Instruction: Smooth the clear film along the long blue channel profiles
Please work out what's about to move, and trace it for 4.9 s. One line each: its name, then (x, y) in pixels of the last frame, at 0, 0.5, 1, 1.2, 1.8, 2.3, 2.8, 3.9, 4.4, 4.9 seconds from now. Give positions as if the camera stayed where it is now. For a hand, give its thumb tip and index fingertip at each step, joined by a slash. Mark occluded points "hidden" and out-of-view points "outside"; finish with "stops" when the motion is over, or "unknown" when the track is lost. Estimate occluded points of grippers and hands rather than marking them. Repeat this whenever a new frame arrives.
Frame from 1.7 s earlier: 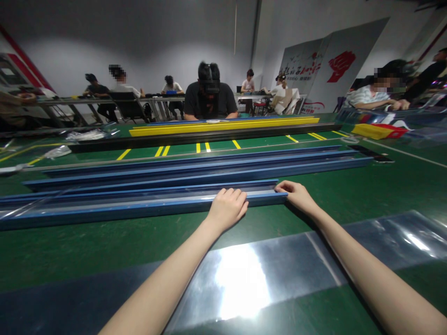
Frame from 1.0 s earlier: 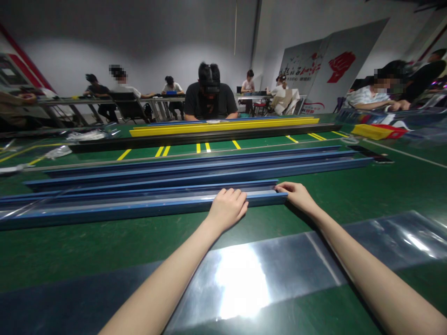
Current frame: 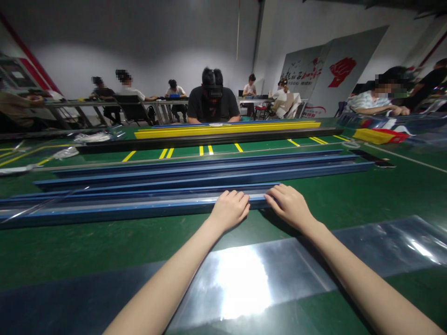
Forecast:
long blue channel profile lined with clear film: (145, 206) (140, 205) (137, 205) (134, 206) (125, 206) (117, 207) (119, 207) (124, 207) stops
left hand: (249, 205)/(246, 203) (245, 205)/(240, 202) (228, 206)/(225, 203) (225, 206)/(221, 203) (221, 210)/(209, 203) stops
right hand: (266, 197)/(269, 200) (260, 203)/(261, 202) (260, 203)/(262, 203) (260, 203)/(262, 203) (260, 203)/(262, 202) (250, 204)/(256, 203) (242, 191)/(247, 199) (238, 201)/(239, 200) (238, 205)/(235, 199) (238, 205)/(234, 195)

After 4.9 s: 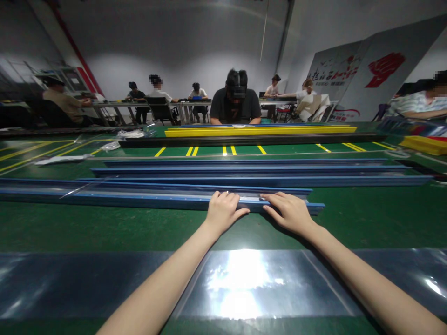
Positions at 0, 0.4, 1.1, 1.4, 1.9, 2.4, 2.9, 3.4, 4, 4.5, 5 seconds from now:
long blue channel profile lined with clear film: (162, 197) (163, 197) (163, 197) (163, 196) (162, 196) (172, 197) (178, 197) (179, 196) (186, 196) stops
left hand: (249, 211)/(236, 205) (249, 211)/(236, 205) (249, 211)/(234, 203) (249, 210)/(234, 203) (249, 210)/(235, 203) (249, 209)/(240, 198) (249, 208)/(237, 201) (248, 207)/(242, 196) (248, 208)/(236, 203) stops
right hand: (265, 207)/(261, 198) (265, 207)/(261, 198) (265, 207)/(264, 201) (265, 207)/(267, 203) (267, 204)/(273, 207) (293, 204)/(299, 207) (278, 208)/(283, 205) (277, 203)/(279, 205) (285, 206)/(287, 208) (284, 207)/(278, 198) (284, 207)/(277, 199)

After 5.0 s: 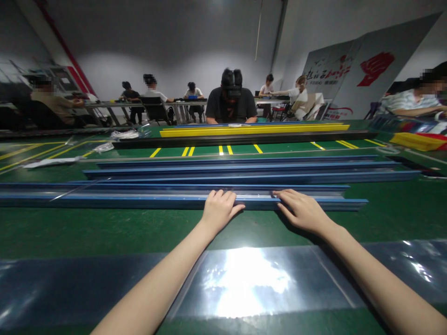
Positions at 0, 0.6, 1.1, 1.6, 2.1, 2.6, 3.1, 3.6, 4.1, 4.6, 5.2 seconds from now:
long blue channel profile lined with clear film: (184, 197) (183, 197) (184, 198) (184, 197) (184, 197) (184, 197) (184, 197) (190, 197) (193, 197) stops
right hand: (280, 205)/(273, 196) (278, 205)/(273, 196) (278, 204)/(272, 196) (278, 204)/(272, 195) (278, 204)/(273, 196) (272, 204)/(272, 201) (274, 200)/(273, 202) (290, 202)/(290, 204) (298, 201)/(297, 203) (298, 202)/(298, 203) (267, 203)/(271, 203)

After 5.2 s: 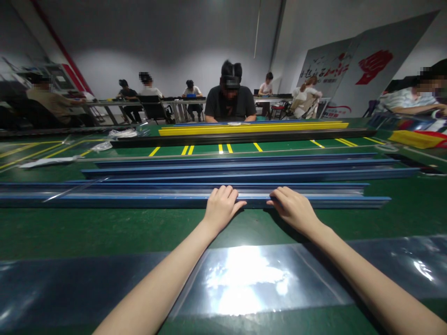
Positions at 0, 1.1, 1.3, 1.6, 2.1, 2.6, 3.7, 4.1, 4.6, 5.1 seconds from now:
long blue channel profile lined with clear film: (196, 196) (205, 196) (206, 197) (206, 197) (211, 196) stops
right hand: (268, 201)/(272, 201) (279, 203)/(283, 202) (269, 204)/(273, 202) (271, 200)/(275, 202) (283, 200)/(287, 201) (271, 203)/(268, 198) (270, 203)/(265, 194) stops

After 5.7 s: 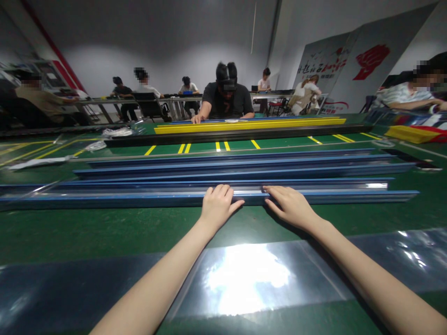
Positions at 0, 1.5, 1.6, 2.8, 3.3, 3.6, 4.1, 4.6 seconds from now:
long blue channel profile lined with clear film: (209, 195) (209, 195) (209, 195) (206, 195) (212, 195) (212, 194) (216, 195) (223, 194)
right hand: (268, 201)/(263, 191) (271, 200)/(263, 191) (271, 200)/(263, 191) (262, 196)/(260, 199) (272, 197)/(269, 199) (272, 197)/(269, 199) (281, 196)/(279, 198) (285, 197)/(287, 197)

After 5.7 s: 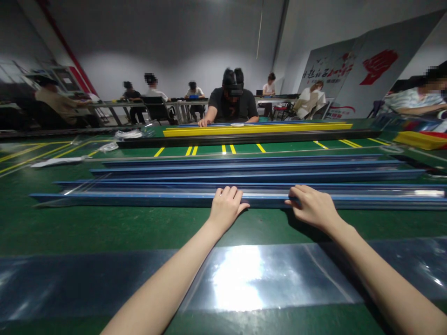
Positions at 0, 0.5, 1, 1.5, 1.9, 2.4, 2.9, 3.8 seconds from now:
right hand: (289, 200)/(293, 201) (274, 200)/(279, 201) (274, 199)/(279, 201) (274, 199)/(279, 201) (272, 201)/(275, 200) (270, 201)/(269, 196) stops

